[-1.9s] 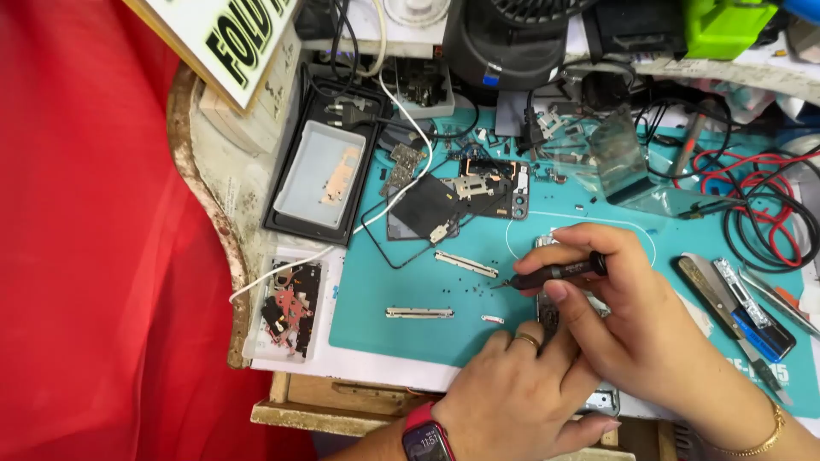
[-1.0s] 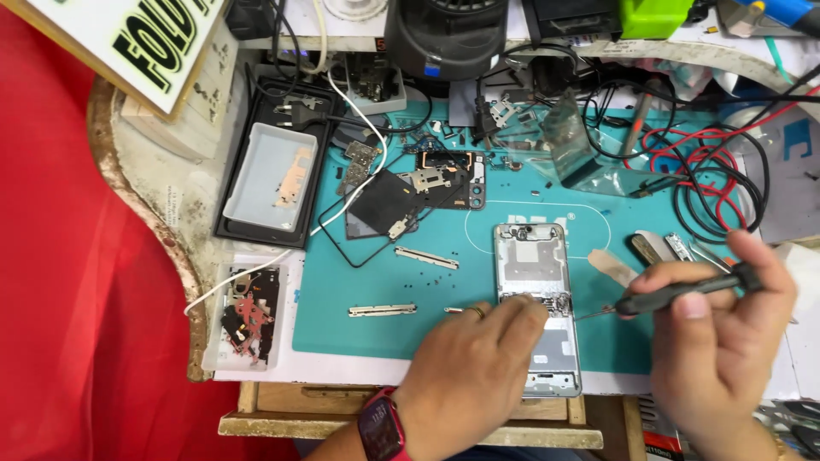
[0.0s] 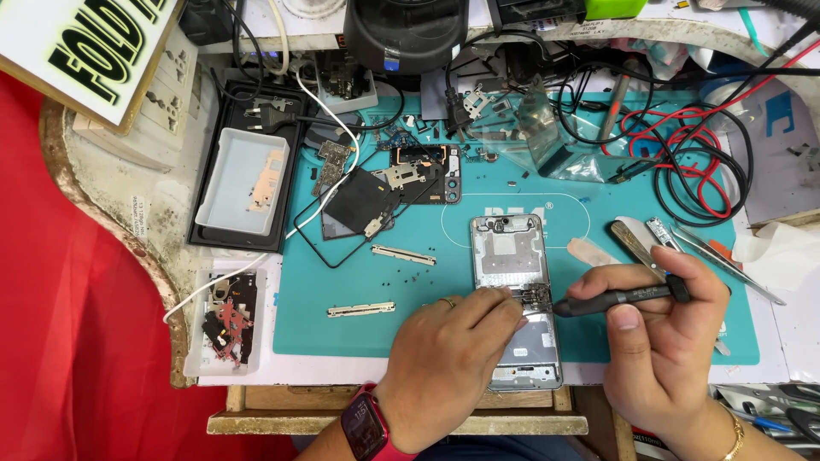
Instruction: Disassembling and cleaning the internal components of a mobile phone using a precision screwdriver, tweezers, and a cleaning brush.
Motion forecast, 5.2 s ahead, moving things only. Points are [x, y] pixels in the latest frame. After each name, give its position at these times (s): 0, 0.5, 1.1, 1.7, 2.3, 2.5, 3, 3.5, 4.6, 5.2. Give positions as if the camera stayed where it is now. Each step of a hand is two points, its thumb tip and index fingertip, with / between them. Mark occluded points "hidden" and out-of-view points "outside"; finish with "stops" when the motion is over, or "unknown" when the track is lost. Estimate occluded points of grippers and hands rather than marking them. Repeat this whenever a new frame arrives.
black precision screwdriver: [612, 300] [611, 298] [603, 293] [595, 289] [553, 279] [562, 267] [560, 271] [549, 276] [591, 291] [571, 287]
left hand: [512, 318]/[513, 315] [516, 319]/[513, 314] [510, 321]/[513, 310] [511, 319]/[513, 309] [493, 318]/[512, 311] [494, 318]/[509, 317] [502, 318]/[510, 317] [503, 320]/[511, 310] [506, 317]/[502, 314] [454, 305]/[470, 280]
right hand: [623, 311]/[657, 260] [622, 310]/[654, 259] [606, 304]/[647, 261] [603, 303]/[636, 259] [538, 307]/[556, 262] [532, 285]/[567, 247] [530, 294]/[571, 266] [535, 289]/[537, 269] [580, 311]/[622, 275] [558, 300]/[583, 264]

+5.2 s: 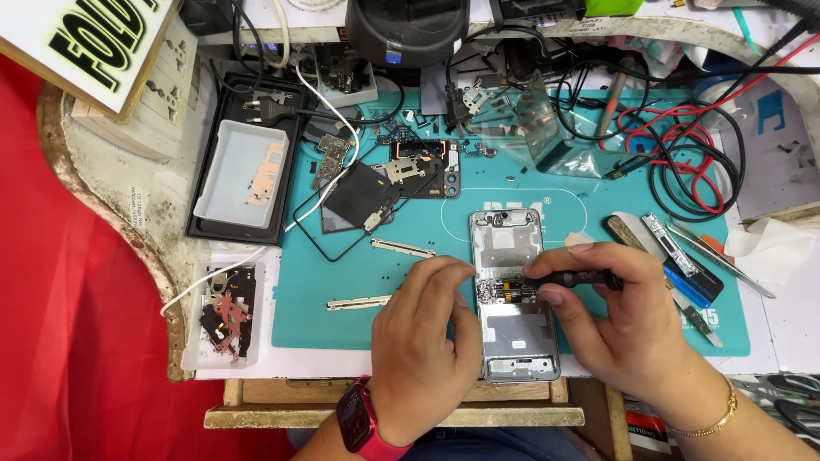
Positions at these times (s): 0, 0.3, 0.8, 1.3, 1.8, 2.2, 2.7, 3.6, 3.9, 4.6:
black precision screwdriver: [568, 278] [548, 280] [534, 266] [533, 267] [535, 264] [743, 232] [753, 255] [763, 245] stops
perforated metal tweezers: [721, 261] [721, 261] [721, 261] [721, 261] [721, 261] [721, 261] [721, 261] [721, 261] [721, 261] [712, 247]
narrow metal hinge cover: [669, 245] [669, 245] [669, 245] [669, 245] [669, 245] [669, 245] [669, 245] [669, 245] [668, 244] [594, 329]
left hand: [452, 297]/[468, 272] [446, 297]/[455, 272] [442, 299]/[451, 274] [443, 299]/[453, 276] [445, 299]/[455, 277] [443, 300]/[453, 278] [444, 301]/[452, 283] [472, 318]/[470, 295] [556, 386]/[572, 353] [563, 297]/[564, 309]
right hand: [555, 291]/[580, 255] [542, 291]/[536, 262] [506, 285]/[544, 243] [522, 285]/[525, 253] [516, 282]/[538, 246] [732, 246]/[771, 166] [779, 294]/[761, 236] [676, 292]/[679, 272] [686, 263]/[683, 236] [728, 268]/[720, 250]

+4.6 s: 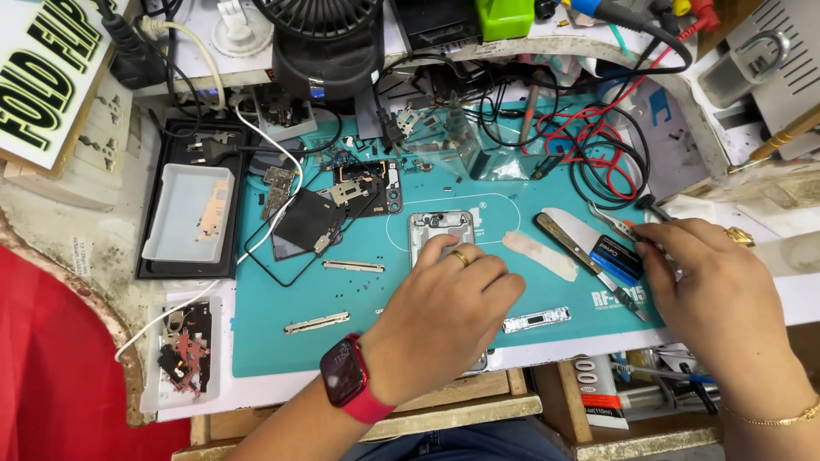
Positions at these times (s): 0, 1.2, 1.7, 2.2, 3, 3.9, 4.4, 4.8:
perforated metal tweezers: [628, 229] [660, 251] [641, 281] [634, 281] [617, 282] [622, 279] [604, 252] [617, 258]
left hand: [498, 290]/[500, 300] [480, 286]/[515, 253] [515, 317]/[525, 321] [528, 327]/[551, 309] [527, 331]/[555, 306] [535, 327]/[557, 304] stops
right hand: [647, 246]/[639, 232] [623, 290]/[628, 254] [604, 325]/[601, 309] [598, 327]/[600, 313] [592, 322]/[590, 310] [591, 318]/[597, 305] [593, 309]/[586, 308] [593, 311]/[590, 299]

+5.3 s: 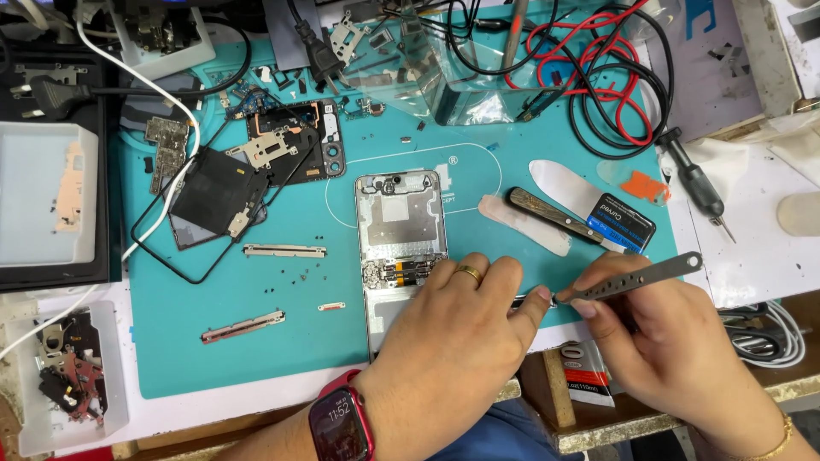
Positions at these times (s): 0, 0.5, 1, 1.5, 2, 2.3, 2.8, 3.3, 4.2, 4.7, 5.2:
perforated metal tweezers: [628, 280] [635, 267] [600, 250] [613, 243] [616, 250] [643, 246] [664, 291] [652, 285] [623, 320] [620, 341] [601, 337]
narrow metal hinge cover: [520, 301] [520, 302] [517, 306] [519, 306] [517, 304] [515, 304] [516, 305] [515, 306] [526, 310] [538, 334] [530, 340]
left hand: [518, 317]/[543, 288] [516, 320]/[543, 289] [517, 319]/[545, 293] [517, 322]/[549, 297] [512, 320]/[544, 291] [513, 323]/[544, 294] [513, 322]/[545, 295] [513, 322]/[542, 294] [481, 328]/[524, 308] [516, 347]/[521, 342] [512, 351]/[522, 347]
right hand: [585, 306]/[582, 288] [589, 297]/[581, 286] [577, 298]/[566, 294] [591, 294]/[578, 277] [583, 296]/[577, 293] [601, 295]/[594, 288] [594, 317]/[589, 302] [590, 308]/[586, 321] [603, 329]/[605, 312] [578, 327]/[576, 308] [591, 321]/[585, 317]

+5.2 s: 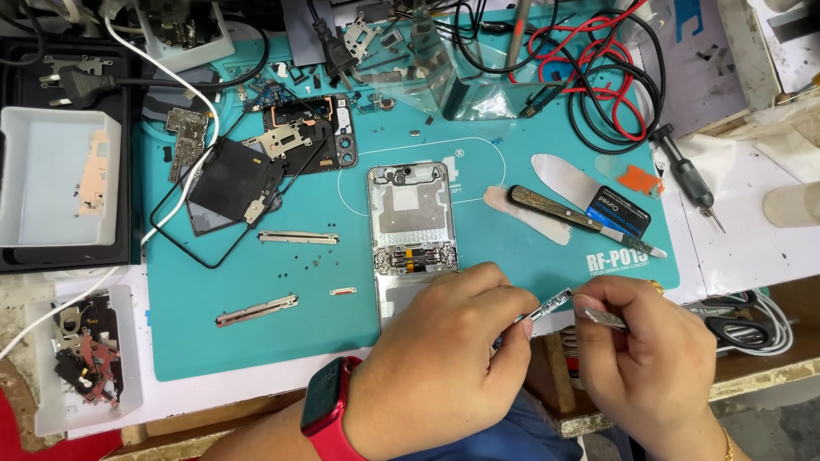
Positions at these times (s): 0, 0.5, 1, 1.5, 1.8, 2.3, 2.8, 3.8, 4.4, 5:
perforated metal tweezers: [602, 318] [597, 311] [612, 301] [626, 302] [676, 318] [770, 378] [745, 334] [723, 248] [691, 264] [670, 267]
narrow metal hinge cover: [538, 312] [535, 312] [539, 312] [536, 308] [545, 304] [555, 304] [546, 286] [536, 283] [528, 288] [525, 288]
left hand: [522, 323]/[530, 320] [518, 320]/[513, 335] [522, 320]/[513, 336] [522, 317]/[507, 335] [506, 316]/[519, 324] [531, 313]/[541, 303] [540, 309]/[532, 306] [514, 291]/[515, 298] [494, 289]/[509, 295] [497, 298]/[522, 290]
right hand: [592, 303]/[587, 300] [587, 308]/[587, 299] [588, 299]/[592, 306] [595, 298]/[596, 309] [628, 301]/[620, 327] [710, 394]/[676, 336] [660, 319]/[630, 312] [681, 253]/[638, 248] [629, 277]/[638, 269] [599, 295]/[591, 282]

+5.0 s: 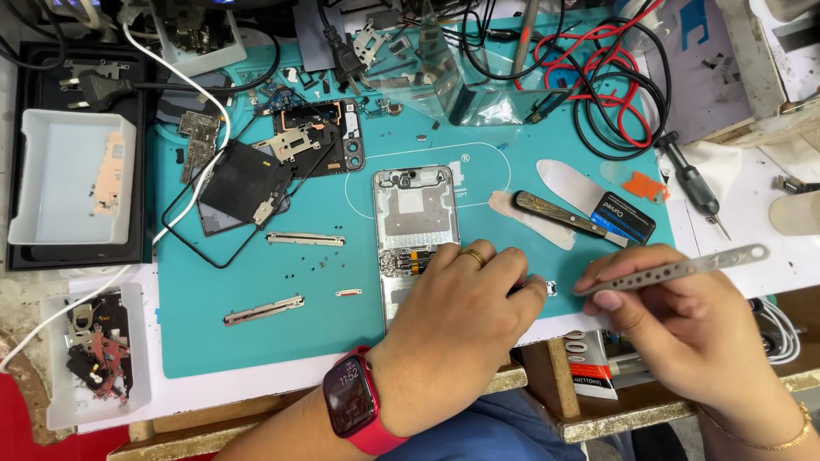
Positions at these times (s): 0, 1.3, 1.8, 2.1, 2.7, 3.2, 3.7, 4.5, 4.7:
perforated metal tweezers: [673, 270] [641, 293] [654, 278] [648, 278] [615, 240] [628, 230] [652, 256] [649, 260] [647, 262]
left hand: [500, 299]/[525, 292] [535, 289]/[531, 293] [535, 288]/[529, 297] [538, 284]/[523, 300] [525, 286]/[523, 299] [503, 292]/[516, 312] [524, 286]/[533, 293] [525, 287]/[530, 296] [531, 282]/[528, 299]
right hand: [602, 297]/[594, 284] [588, 294]/[581, 286] [592, 292]/[588, 283] [587, 291]/[580, 282] [578, 278]/[565, 284] [585, 276]/[569, 287] [592, 284]/[572, 286] [586, 280]/[568, 283] [586, 281]/[567, 283]

